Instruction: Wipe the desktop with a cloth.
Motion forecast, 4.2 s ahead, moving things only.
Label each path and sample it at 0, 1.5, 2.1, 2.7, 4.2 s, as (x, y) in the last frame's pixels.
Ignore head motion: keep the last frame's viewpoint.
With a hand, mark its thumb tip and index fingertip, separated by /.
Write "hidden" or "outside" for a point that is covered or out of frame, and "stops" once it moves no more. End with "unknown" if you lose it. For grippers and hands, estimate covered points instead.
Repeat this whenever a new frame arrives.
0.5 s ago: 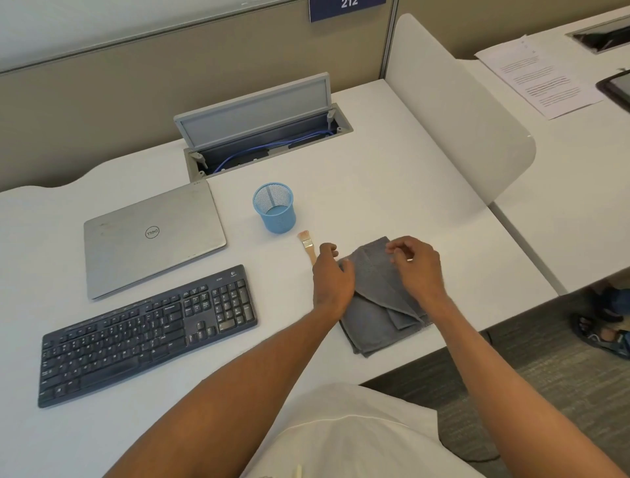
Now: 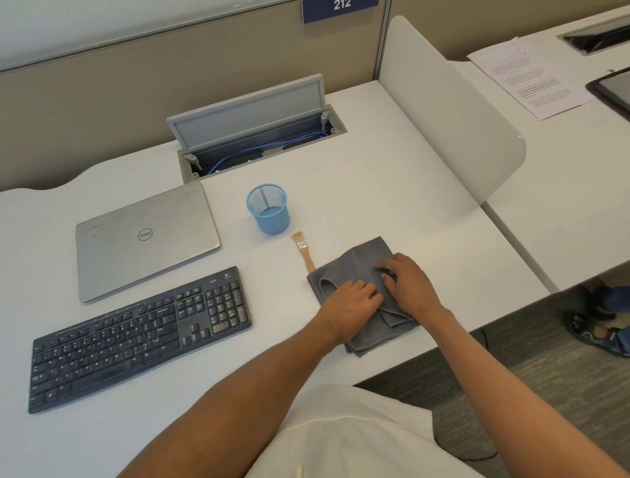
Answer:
grey cloth: (364, 294) (386, 282) (387, 274) (390, 263) (390, 263)
small wooden paintbrush: (306, 256) (306, 256) (306, 256) (306, 256) (293, 259)
left hand: (361, 320)/(370, 309) (374, 272)/(357, 252) (375, 268)/(357, 247) (297, 274)/(289, 253) (281, 264)/(291, 265)
right hand: (388, 279)/(376, 269) (388, 270)/(386, 246) (388, 260)/(388, 237) (320, 245)/(321, 236) (290, 258)/(299, 253)

